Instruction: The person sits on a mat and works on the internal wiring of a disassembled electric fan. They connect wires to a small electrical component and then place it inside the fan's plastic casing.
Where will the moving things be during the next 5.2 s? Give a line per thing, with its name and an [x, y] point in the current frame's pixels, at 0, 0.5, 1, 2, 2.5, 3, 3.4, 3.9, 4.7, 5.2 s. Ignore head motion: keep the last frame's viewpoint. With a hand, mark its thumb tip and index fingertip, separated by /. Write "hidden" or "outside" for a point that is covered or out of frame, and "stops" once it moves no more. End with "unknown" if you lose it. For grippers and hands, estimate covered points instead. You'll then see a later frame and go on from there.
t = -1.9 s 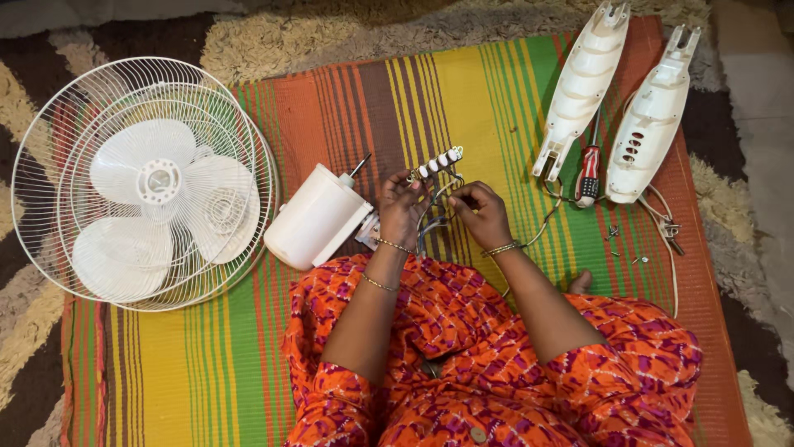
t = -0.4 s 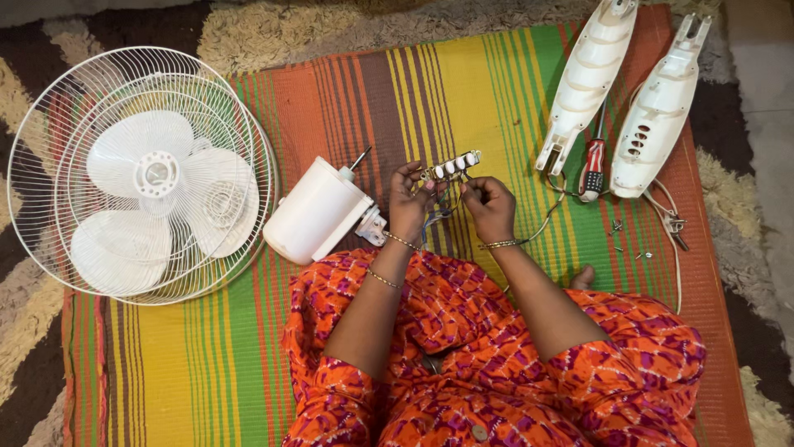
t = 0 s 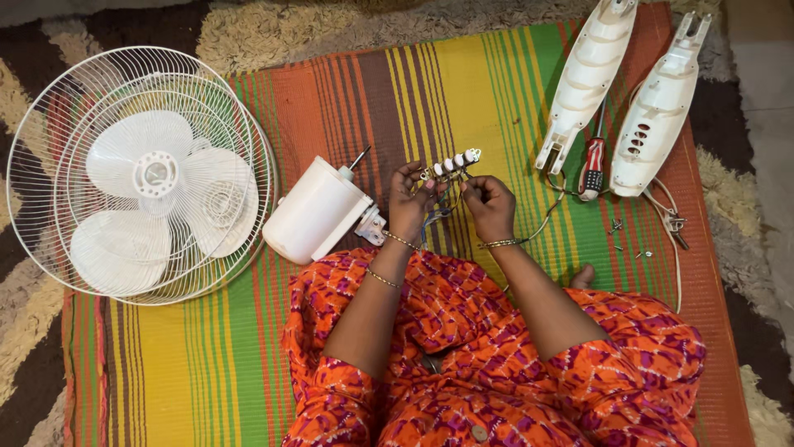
push-button switch with wires: [452, 165] [452, 165] [452, 165] [449, 166] [448, 165] [451, 168] [483, 178] [502, 197] [494, 205] [476, 195]
left hand: [430, 179]/[419, 163] [431, 180]/[420, 164] [433, 179]/[421, 165] [428, 181]/[417, 167] [429, 180]/[417, 166] [431, 183]/[420, 167] [463, 201]/[467, 190] [466, 200]/[468, 190] [481, 213]/[479, 200] [467, 196]/[467, 193]
right hand: [464, 187]/[466, 190] [464, 186]/[466, 189] [465, 186]/[467, 188] [477, 178]/[480, 181] [475, 178]/[478, 174] [479, 175]/[479, 172] [500, 164]/[485, 167] [515, 173]/[500, 168] [506, 184]/[492, 172] [482, 182]/[479, 168]

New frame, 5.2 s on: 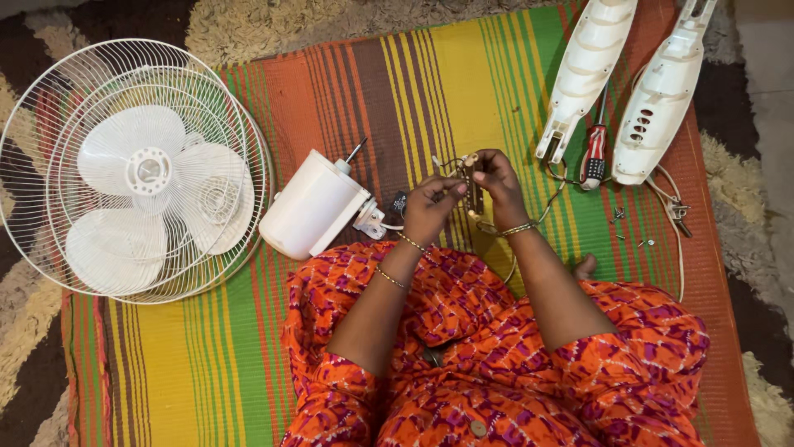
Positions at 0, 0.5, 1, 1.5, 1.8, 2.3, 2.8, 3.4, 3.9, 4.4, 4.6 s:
push-button switch with wires: [473, 186] [469, 178] [464, 179] [464, 183] [463, 184] [454, 175] [450, 181] [449, 184] [465, 167] stops
left hand: [463, 188]/[463, 184] [456, 182]/[459, 178] [453, 181]/[452, 179] [454, 183]/[454, 180] [454, 183]/[454, 180] [445, 173]/[448, 173] [436, 166]/[438, 161] [428, 160]/[433, 166] [449, 172]/[445, 177] [471, 202]/[459, 196] [468, 202]/[457, 196]
right hand: [478, 173]/[475, 159] [478, 166]/[471, 168] [473, 173]/[468, 167] [472, 170]/[468, 161] [473, 170]/[469, 162] [465, 171]/[456, 166] [458, 187]/[450, 175] [460, 181]/[450, 182] [476, 168]/[469, 165] [476, 169]/[475, 168] [476, 170]/[474, 170]

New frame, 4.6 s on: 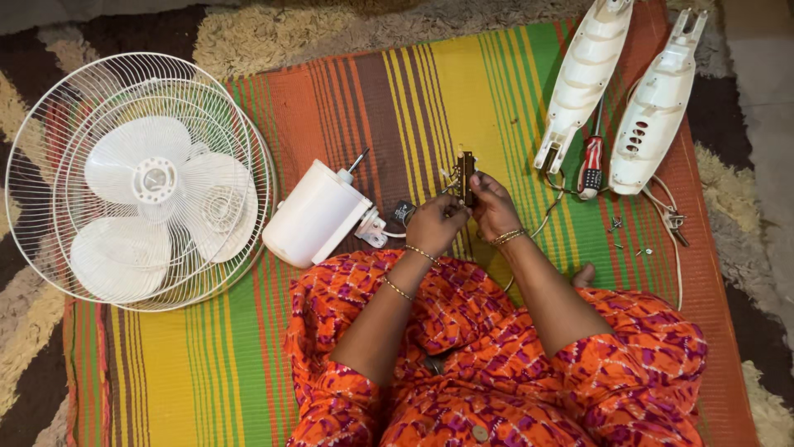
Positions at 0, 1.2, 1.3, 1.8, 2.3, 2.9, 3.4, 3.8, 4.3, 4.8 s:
push-button switch with wires: [466, 179] [451, 174] [455, 162] [447, 149] stops
white casing half with button holes: [655, 108] [655, 108] [655, 108] [655, 108] [655, 108] [655, 108] [655, 108] [655, 108] [676, 89] [667, 92]
plain white ribbed casing half: [584, 77] [584, 77] [584, 77] [584, 77] [584, 77] [587, 70] [603, 38] [619, 38] stops
left hand: [467, 212]/[456, 206] [468, 207]/[435, 160] [467, 209]/[436, 159] [451, 200]/[432, 162] [476, 220]/[474, 182] [411, 223]/[402, 193] [410, 223]/[400, 195] [413, 211]/[411, 190] [422, 185]/[410, 174] [428, 172]/[418, 169]
right hand: [474, 180]/[473, 181] [479, 179]/[459, 169] [482, 178]/[462, 166] [480, 174]/[465, 166] [539, 158]/[575, 145] [538, 150]/[555, 152] [553, 120]/[553, 115] [709, 102]/[722, 65] [705, 145]/[702, 134] [637, 149]/[634, 146]

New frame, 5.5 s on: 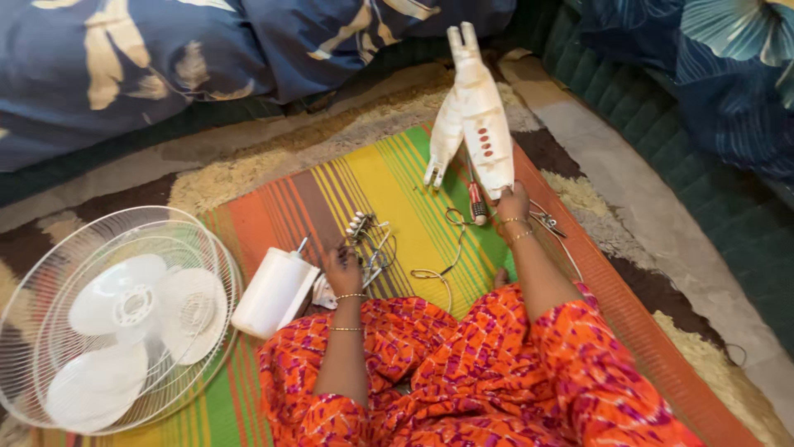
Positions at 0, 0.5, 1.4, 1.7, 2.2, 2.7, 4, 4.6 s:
white casing half with button holes: [483, 118] [339, 194] [333, 230] [359, 226] [400, 191] [429, 185] [424, 220] [363, 260]
left hand: [351, 250]/[345, 245] [340, 252]/[340, 234] [332, 245]/[336, 239] [352, 244]/[354, 254] [318, 252]/[330, 233] outside [366, 277]/[370, 265] [356, 268]/[366, 251]
right hand: [503, 182]/[501, 182] [411, 243]/[406, 242] [389, 271]/[384, 257] [390, 262]/[378, 258] [409, 235]/[405, 222] [425, 220]/[420, 210] [466, 242]/[440, 233] [587, 407]/[595, 378]

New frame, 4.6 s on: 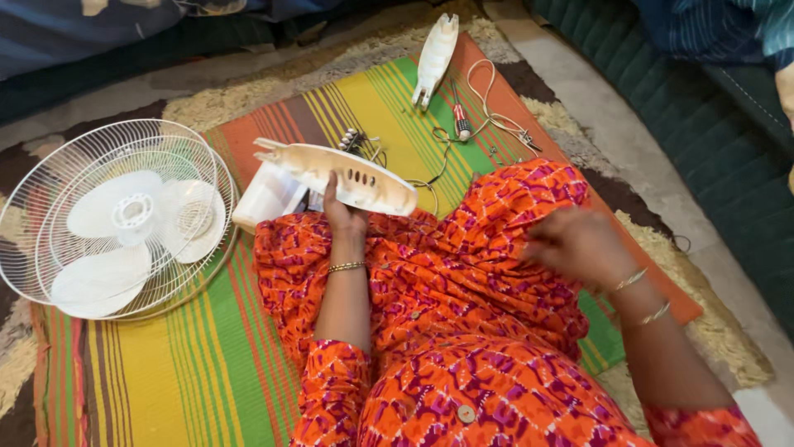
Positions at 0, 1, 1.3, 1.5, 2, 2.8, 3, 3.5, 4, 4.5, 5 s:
push-button switch with wires: [351, 140] [351, 140] [351, 140] [351, 140] [351, 140] [351, 140] [351, 140] [351, 140] [330, 154] [321, 128] [322, 120]
white casing half with button holes: [340, 176] [320, 198] [300, 172] [285, 174] [234, 167] [352, 132] [341, 137] [385, 138] [383, 153] [385, 158] [377, 170]
left hand: [332, 175]/[342, 163] [302, 202]/[314, 183] [278, 178]/[291, 159] [265, 177]/[280, 157] [209, 177]/[234, 144] [324, 119]/[334, 124] [316, 125]/[329, 138] [319, 165]/[308, 162] [339, 173]/[320, 164] [323, 143]/[314, 139] [322, 134]/[315, 125]
right hand: [524, 258]/[533, 238] [495, 117]/[500, 101] [494, 119]/[489, 85] [474, 146]/[464, 112] [464, 132]/[458, 110] [400, 130]/[370, 140] [367, 156]/[357, 155] [388, 165]/[392, 158] [386, 169]/[408, 150] [390, 175]/[406, 157] [384, 185]/[401, 161]

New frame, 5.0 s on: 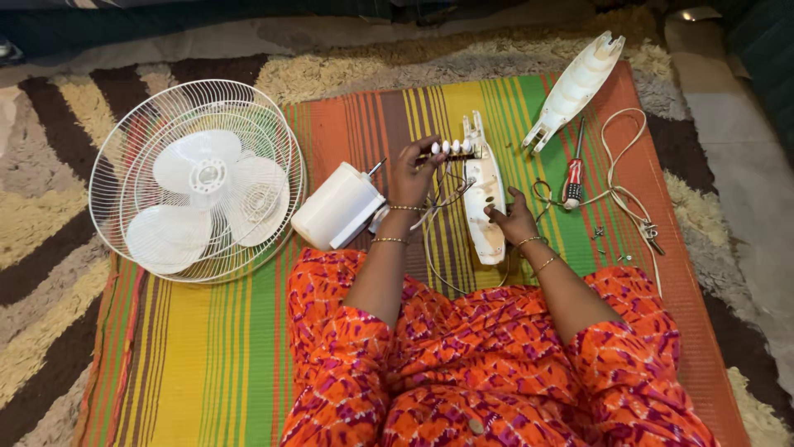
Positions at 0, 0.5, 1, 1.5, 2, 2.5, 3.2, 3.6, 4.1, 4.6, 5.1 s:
push-button switch with wires: [453, 150] [446, 191] [449, 187] [451, 170] [466, 163] [476, 168] [447, 216] [444, 221] [449, 211] [456, 207] [475, 220]
white casing half with button holes: [483, 189] [491, 174] [501, 151] [498, 143] [482, 145] [487, 149] [444, 173] [434, 176] [430, 167] [423, 166] [397, 158]
left hand: [444, 156]/[438, 140] [447, 198]/[436, 183] [448, 200]/[444, 189] [443, 190]/[447, 172] [470, 190]/[480, 179] [473, 198]/[484, 180] [427, 170]/[444, 173] [419, 171]/[426, 174] [421, 174]/[422, 174] [424, 174]/[421, 172] [388, 162]/[385, 154]
right hand: [485, 210]/[513, 186] [493, 197]/[518, 180] [496, 191]/[526, 171] [494, 185]/[517, 168] [485, 191]/[500, 173] [496, 193]/[496, 182] [473, 202]/[468, 193] [458, 206]/[479, 180] [443, 229]/[456, 202] [454, 221]/[462, 203] [478, 237]/[479, 219]

